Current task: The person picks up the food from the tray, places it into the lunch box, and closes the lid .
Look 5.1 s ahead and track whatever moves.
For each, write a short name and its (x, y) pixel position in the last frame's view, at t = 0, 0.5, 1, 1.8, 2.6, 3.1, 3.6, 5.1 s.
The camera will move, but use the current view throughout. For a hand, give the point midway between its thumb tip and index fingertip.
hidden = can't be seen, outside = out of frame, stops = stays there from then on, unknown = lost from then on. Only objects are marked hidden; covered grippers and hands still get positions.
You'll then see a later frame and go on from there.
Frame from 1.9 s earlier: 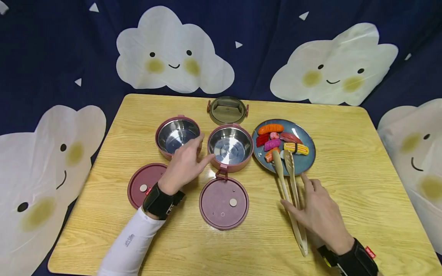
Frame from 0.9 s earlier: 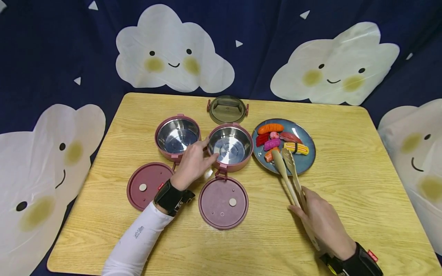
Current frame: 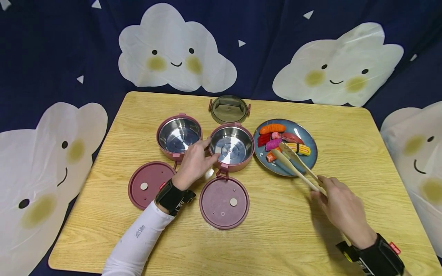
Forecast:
cream plastic tongs: (314, 182) (321, 167) (328, 143) (320, 123) (317, 118) (315, 116) (315, 115) (299, 113)
long orange salmon sushi: (272, 129) (272, 129) (272, 129) (272, 129) (272, 129) (272, 127) (273, 127) (249, 127)
right hand: (316, 185) (326, 167) (331, 143) (321, 125) (316, 120) (314, 118) (317, 115) (302, 113)

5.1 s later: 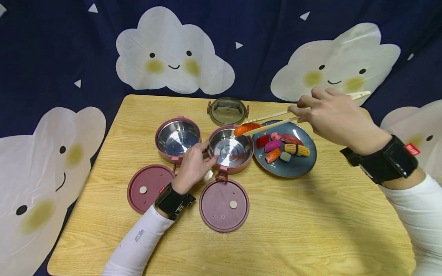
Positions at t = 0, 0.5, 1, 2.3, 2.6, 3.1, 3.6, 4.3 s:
cream plastic tongs: (297, 114) (275, 123) (265, 127) (261, 128) (272, 125) (307, 119) (333, 122) (342, 129)
long orange salmon sushi: (247, 129) (233, 137) (227, 141) stops
right hand: (300, 114) (279, 124) (268, 126) (264, 126) (273, 127) (306, 121) (331, 123) (341, 132)

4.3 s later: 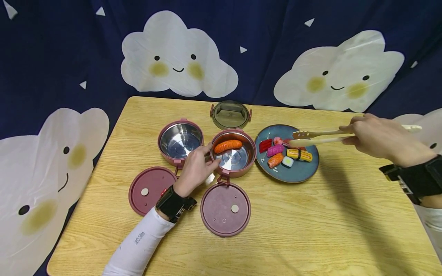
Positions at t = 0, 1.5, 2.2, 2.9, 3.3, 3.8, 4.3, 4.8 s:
cream plastic tongs: (345, 135) (348, 129) (338, 124) (304, 125) (288, 132) (277, 135) (271, 139) (267, 139)
pinkish-red tuna sushi: (293, 142) (295, 134) (281, 132) (252, 137) (243, 145) (237, 150) (233, 154) (231, 155)
right hand: (344, 137) (347, 132) (336, 125) (304, 126) (289, 133) (282, 135) (274, 139) (270, 138)

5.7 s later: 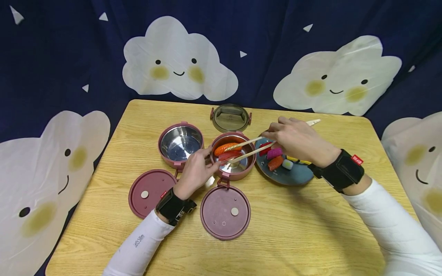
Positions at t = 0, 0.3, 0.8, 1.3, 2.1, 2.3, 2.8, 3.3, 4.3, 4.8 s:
cream plastic tongs: (267, 140) (277, 138) (306, 135) (336, 140) (353, 151) (354, 152) (353, 154) (355, 150) (332, 136) (302, 135)
yellow egg sushi with black band: (297, 160) (297, 160) (297, 160) (297, 160) (297, 160) (297, 160) (299, 157) (300, 155) (275, 145) (249, 148)
right hand: (271, 140) (278, 140) (307, 139) (335, 144) (351, 152) (351, 154) (352, 155) (354, 151) (332, 138) (305, 136)

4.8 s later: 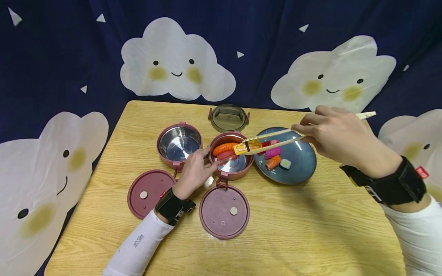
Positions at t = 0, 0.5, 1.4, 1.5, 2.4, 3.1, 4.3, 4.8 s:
cream plastic tongs: (299, 133) (280, 140) (267, 149) (266, 149) (271, 146) (268, 147) (321, 140) (342, 146)
yellow egg sushi with black band: (247, 146) (236, 154) (230, 163) stops
right hand: (302, 134) (284, 140) (272, 148) (271, 148) (273, 148) (273, 147) (320, 144) (338, 150)

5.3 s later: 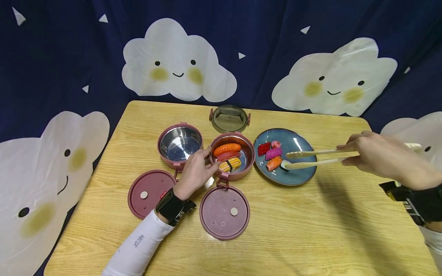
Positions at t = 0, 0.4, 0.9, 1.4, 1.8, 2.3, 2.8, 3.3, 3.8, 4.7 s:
cream plastic tongs: (345, 155) (342, 156) (340, 155) (345, 153) (346, 142) (326, 128) (293, 125) (278, 127) (268, 128) (263, 129)
small white-topped maki roll: (285, 164) (285, 164) (286, 164) (289, 160) (286, 152) (269, 145) (248, 147) (244, 153) (244, 156) (242, 157)
right hand: (343, 159) (339, 160) (338, 159) (343, 156) (345, 145) (325, 131) (293, 131) (280, 133) (274, 129) (269, 128)

